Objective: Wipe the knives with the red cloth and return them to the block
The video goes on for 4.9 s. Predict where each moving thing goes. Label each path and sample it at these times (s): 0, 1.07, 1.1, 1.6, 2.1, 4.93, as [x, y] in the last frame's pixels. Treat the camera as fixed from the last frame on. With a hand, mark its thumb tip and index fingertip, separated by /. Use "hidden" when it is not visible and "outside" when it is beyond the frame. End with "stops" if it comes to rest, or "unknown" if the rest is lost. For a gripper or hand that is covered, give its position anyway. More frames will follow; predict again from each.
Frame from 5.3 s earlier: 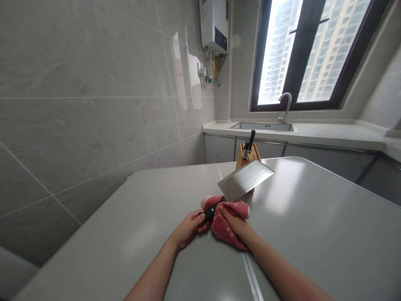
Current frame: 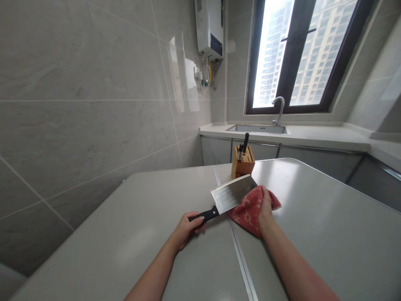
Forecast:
red cloth: [252, 211] [252, 211] [252, 211] [251, 210] [243, 213] hidden
right hand: [259, 186]/[252, 192] [262, 185]/[250, 190] [262, 185]/[250, 190] [256, 183]/[250, 193] [239, 188]/[242, 191] unknown

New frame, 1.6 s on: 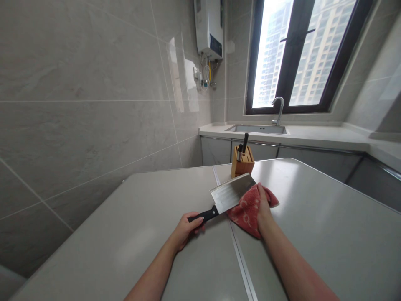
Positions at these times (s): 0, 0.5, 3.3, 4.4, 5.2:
red cloth: [251, 211] [243, 213] hidden [230, 220] [233, 217]
left hand: [204, 217]/[205, 222] [205, 218]/[205, 220] [208, 224]/[207, 223] [204, 215]/[208, 219] [198, 209]/[209, 218]
right hand: [256, 184]/[249, 193] [239, 188]/[241, 191] unknown

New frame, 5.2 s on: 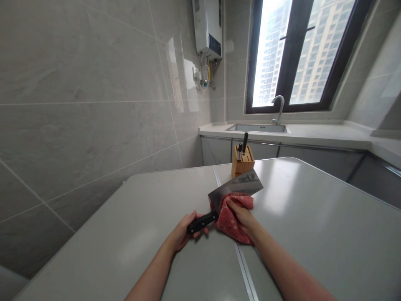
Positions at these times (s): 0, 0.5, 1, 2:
red cloth: [233, 217] [235, 217] [233, 216] [226, 222]
left hand: [198, 209]/[210, 219] [200, 214]/[208, 217] [198, 213]/[207, 211] [202, 217]/[210, 213]
right hand: [226, 199]/[223, 201] [229, 195]/[230, 198] [228, 195]/[227, 197] [215, 211]/[213, 211]

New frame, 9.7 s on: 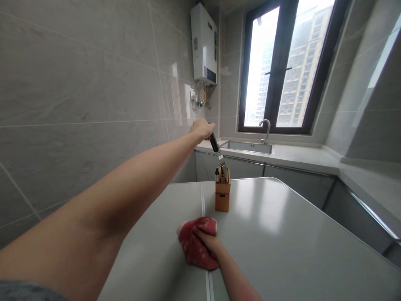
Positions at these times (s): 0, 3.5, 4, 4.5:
cleaver with black handle: [221, 158] [231, 174] stops
red cloth: hidden [179, 224] [180, 241] [181, 260]
left hand: [213, 127]/[211, 133] [151, 257]/[161, 241] unknown

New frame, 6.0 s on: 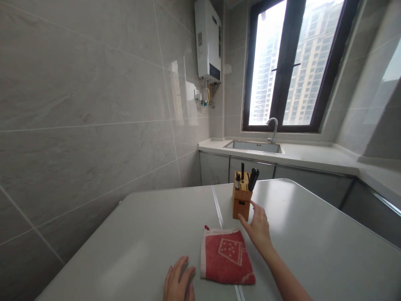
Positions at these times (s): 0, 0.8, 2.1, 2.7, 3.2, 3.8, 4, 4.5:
red cloth: [226, 257] [226, 257] [226, 248] [232, 235] [232, 235] [232, 235] [232, 235] [229, 234]
wooden knife block: [242, 199] [238, 195] [238, 191] stops
left hand: [185, 284]/[194, 270] [181, 283]/[187, 272] [182, 280]/[186, 270] [182, 279]/[186, 283] [173, 274]/[171, 295] [186, 277]/[182, 300] [196, 273]/[197, 269] [221, 242]/[222, 245]
right hand: [242, 213]/[250, 201] [237, 193]/[249, 185] [235, 226]/[229, 226] [215, 259]/[217, 269] [215, 256]/[222, 272] [214, 265]/[213, 265] [223, 249]/[221, 252] [236, 238]/[235, 234]

